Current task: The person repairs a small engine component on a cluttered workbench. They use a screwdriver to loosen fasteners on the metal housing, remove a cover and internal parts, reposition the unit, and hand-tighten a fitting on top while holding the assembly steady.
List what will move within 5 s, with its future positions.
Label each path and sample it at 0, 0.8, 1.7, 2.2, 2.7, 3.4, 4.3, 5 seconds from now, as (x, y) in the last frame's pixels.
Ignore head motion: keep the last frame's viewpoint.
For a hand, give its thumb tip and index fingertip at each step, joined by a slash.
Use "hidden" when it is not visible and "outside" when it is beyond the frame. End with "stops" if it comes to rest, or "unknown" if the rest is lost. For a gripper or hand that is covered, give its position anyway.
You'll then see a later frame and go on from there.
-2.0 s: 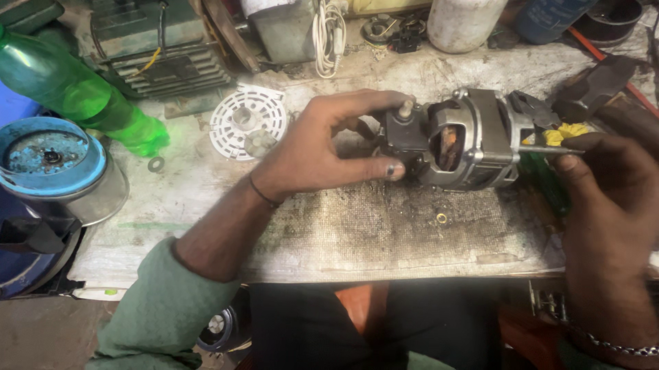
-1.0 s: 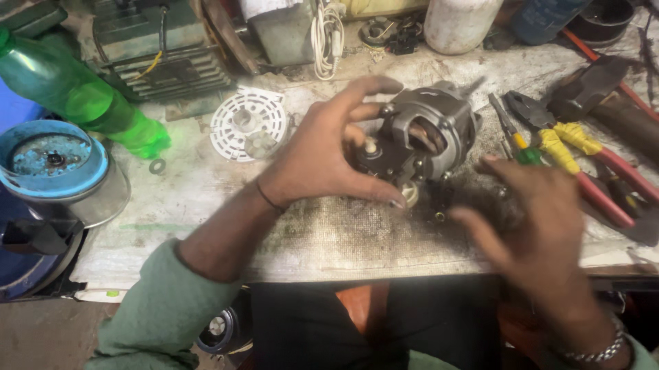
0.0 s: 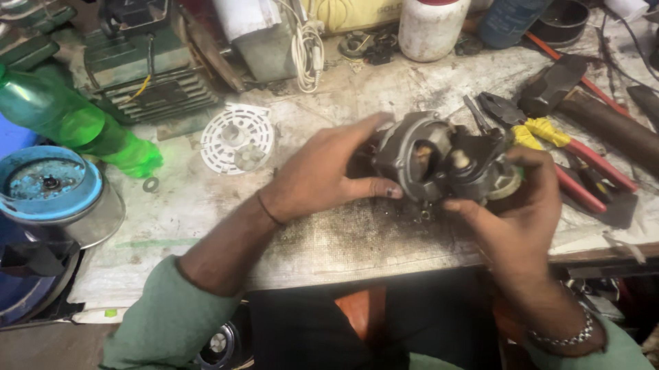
metal fan motor with shaft and gearbox: (432, 159) (450, 159) (402, 162) stops
small brass ring: (425, 215) (425, 215) (425, 215) hidden hidden hidden (460, 174) (460, 174)
left hand: (400, 199)/(397, 117) (403, 191)/(402, 116) (364, 182)/(363, 155) (348, 180)/(351, 146) (347, 177)/(349, 148) (340, 178)/(341, 170) (324, 184)/(323, 175) (321, 177)/(317, 173)
right hand: (449, 205)/(497, 161) (468, 207)/(535, 165) (465, 204)/(467, 193) (440, 228)/(432, 211) (463, 208)/(460, 196) (484, 177)/(487, 161) (468, 188)/(467, 169) (467, 181)/(465, 172)

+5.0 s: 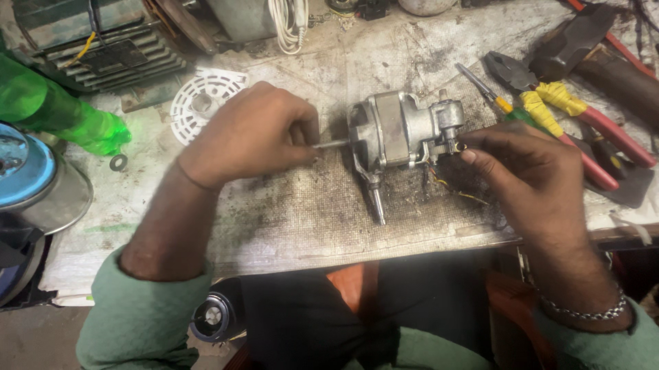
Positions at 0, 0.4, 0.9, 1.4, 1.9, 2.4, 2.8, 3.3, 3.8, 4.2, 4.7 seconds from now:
left hand: (309, 150)/(305, 146) (316, 162)/(311, 147) (318, 155)/(313, 145) (318, 152)/(316, 145) (319, 148)/(317, 144) (318, 145)/(317, 146) (317, 147)/(316, 149) (321, 154)/(317, 143) (317, 159)/(313, 147) (310, 146)/(316, 150) (314, 141)/(315, 144)

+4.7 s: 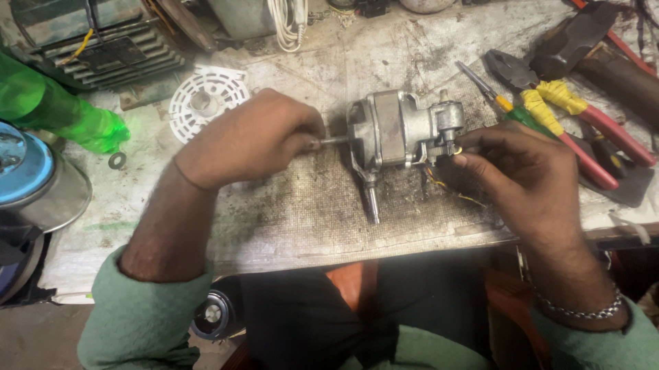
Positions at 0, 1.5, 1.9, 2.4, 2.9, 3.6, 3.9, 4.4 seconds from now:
left hand: (314, 139)/(315, 142) (307, 140)/(312, 146) (312, 142)/(315, 146) (311, 142)/(311, 151) (307, 143)/(315, 149) (318, 151)/(315, 141) stops
right hand: (461, 159)/(463, 143) (459, 158)/(461, 144) (459, 159)/(462, 143) (459, 159)/(463, 143) (459, 159)/(465, 143) (472, 156)/(471, 132) (473, 160)/(472, 117) (479, 161)/(468, 117)

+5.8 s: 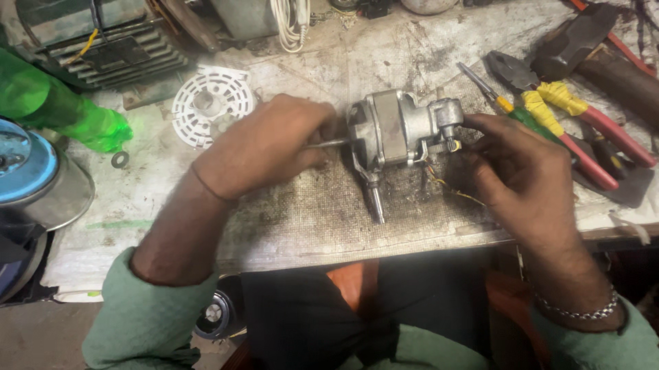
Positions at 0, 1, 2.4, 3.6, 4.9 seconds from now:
left hand: (326, 146)/(333, 142) (335, 145)/(334, 144) (320, 139)/(329, 148) (329, 147)/(330, 143) (324, 150)/(319, 145)

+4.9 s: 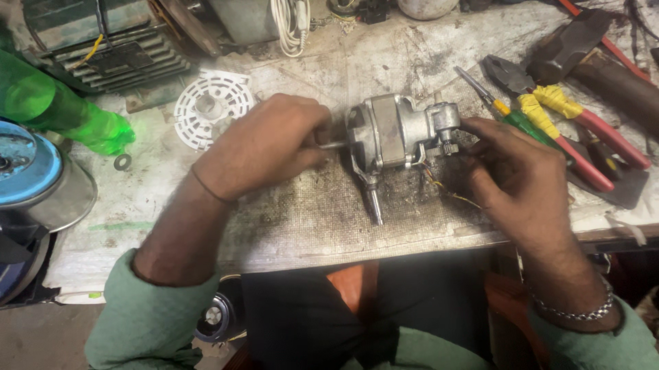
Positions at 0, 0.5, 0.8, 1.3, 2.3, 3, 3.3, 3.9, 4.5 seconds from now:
left hand: (324, 153)/(319, 148) (318, 152)/(313, 147) (316, 152)/(312, 159) (321, 152)/(321, 154) (328, 153)/(339, 149) (321, 146)/(321, 151) (328, 156)/(325, 151) (317, 147)/(318, 148) (313, 142)/(322, 152)

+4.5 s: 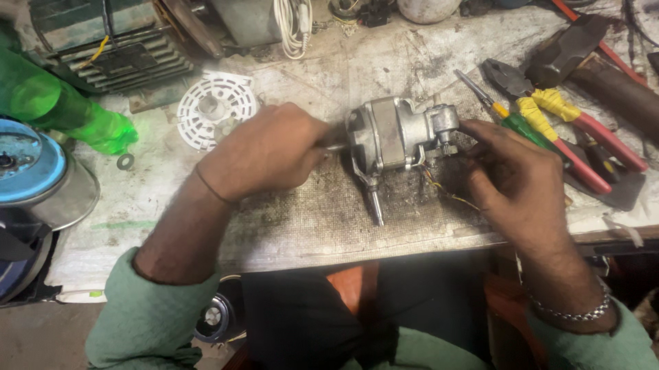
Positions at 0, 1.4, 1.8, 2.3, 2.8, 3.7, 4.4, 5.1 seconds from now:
left hand: (315, 143)/(323, 153) (322, 157)/(317, 151) (316, 147)/(321, 153) (324, 152)/(325, 156) (324, 154)/(320, 157) (319, 155)/(322, 153) (319, 150)/(327, 147) (321, 160)/(328, 156)

